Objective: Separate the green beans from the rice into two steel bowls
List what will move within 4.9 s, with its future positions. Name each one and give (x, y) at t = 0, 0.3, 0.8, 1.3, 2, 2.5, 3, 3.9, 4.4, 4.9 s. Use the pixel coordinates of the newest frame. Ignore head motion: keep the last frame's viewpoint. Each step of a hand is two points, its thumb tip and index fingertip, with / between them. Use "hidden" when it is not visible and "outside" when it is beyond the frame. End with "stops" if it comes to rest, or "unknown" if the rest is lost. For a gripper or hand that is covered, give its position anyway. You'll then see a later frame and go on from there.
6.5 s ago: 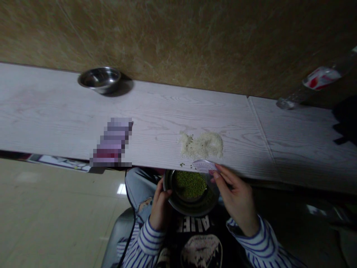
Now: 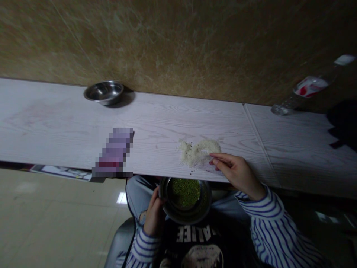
clear plastic scraper: (207, 163) (207, 166) (204, 167) (214, 151) (203, 147) (201, 149) (201, 149) (197, 139) (195, 144) (195, 151)
right hand: (212, 160)/(206, 156) (212, 163)/(206, 158) (213, 163)/(207, 158) (220, 148)/(215, 144) (208, 144)/(202, 140) (204, 145)/(199, 142) (207, 145)/(202, 141) (203, 135)/(196, 133) (199, 141)/(193, 139) (199, 147)/(192, 145)

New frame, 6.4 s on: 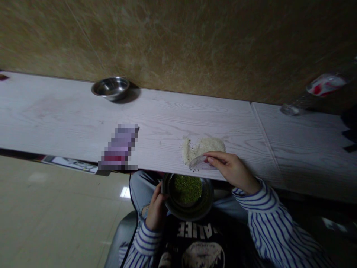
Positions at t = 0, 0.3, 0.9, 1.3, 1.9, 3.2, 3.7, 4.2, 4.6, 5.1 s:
clear plastic scraper: (202, 162) (208, 156) (202, 156) (202, 157) (198, 157) (202, 161) (203, 163) (204, 164) (203, 166) (198, 169)
right hand: (208, 158)/(201, 156) (213, 152)/(207, 149) (209, 152)/(202, 148) (207, 153)/(202, 150) (203, 153)/(196, 150) (207, 156)/(201, 154) (209, 158)/(202, 156) (210, 159)/(204, 157) (209, 162)/(203, 160) (207, 166)/(200, 161)

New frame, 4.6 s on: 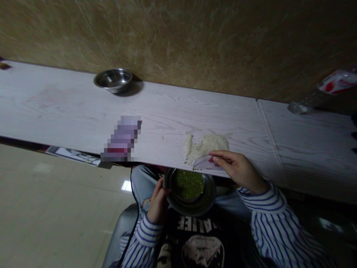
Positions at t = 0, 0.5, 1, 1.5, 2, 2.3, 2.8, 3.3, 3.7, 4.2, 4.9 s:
clear plastic scraper: (205, 162) (201, 165) (217, 153) (207, 149) (210, 142) (204, 145) (199, 150) (200, 159) (203, 156) (199, 155) (198, 154)
right hand: (212, 158)/(205, 155) (210, 162)/(202, 157) (221, 151)/(217, 146) (212, 146)/(208, 142) (213, 140)/(210, 138) (209, 142)/(204, 139) (203, 147)/(198, 143) (208, 155)/(202, 151) (211, 152)/(205, 149) (205, 151)/(200, 148) (204, 150)/(198, 147)

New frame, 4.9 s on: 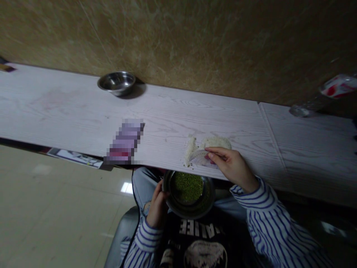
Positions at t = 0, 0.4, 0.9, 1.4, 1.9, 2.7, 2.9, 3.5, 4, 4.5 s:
clear plastic scraper: (201, 157) (204, 160) (205, 161) (203, 163) (202, 162) (203, 162) (201, 163) (200, 163) (198, 164) (196, 166)
right hand: (208, 153)/(202, 150) (210, 156)/(205, 153) (212, 157)/(207, 154) (209, 159)/(204, 155) (209, 159)/(204, 156) (210, 160)/(204, 156) (210, 160)/(204, 156) (205, 158)/(200, 156) (204, 160)/(198, 157) (205, 162)/(199, 157)

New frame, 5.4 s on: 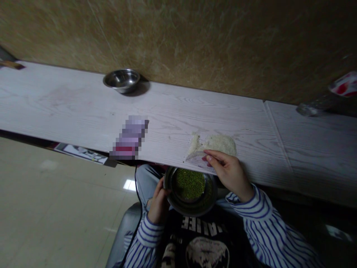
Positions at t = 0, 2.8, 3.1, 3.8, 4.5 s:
clear plastic scraper: (198, 159) (209, 139) (209, 130) (207, 143) (205, 149)
right hand: (206, 156)/(200, 152) (215, 137)/(208, 132) (215, 128)/(209, 124) (212, 140)/(206, 137) (211, 146)/(203, 142)

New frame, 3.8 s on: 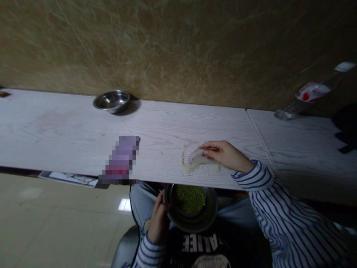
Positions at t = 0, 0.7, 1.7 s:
clear plastic scraper: (198, 156) (197, 162) (204, 167)
right hand: (203, 152)/(196, 150) (202, 158)/(195, 155) (212, 164)/(205, 160)

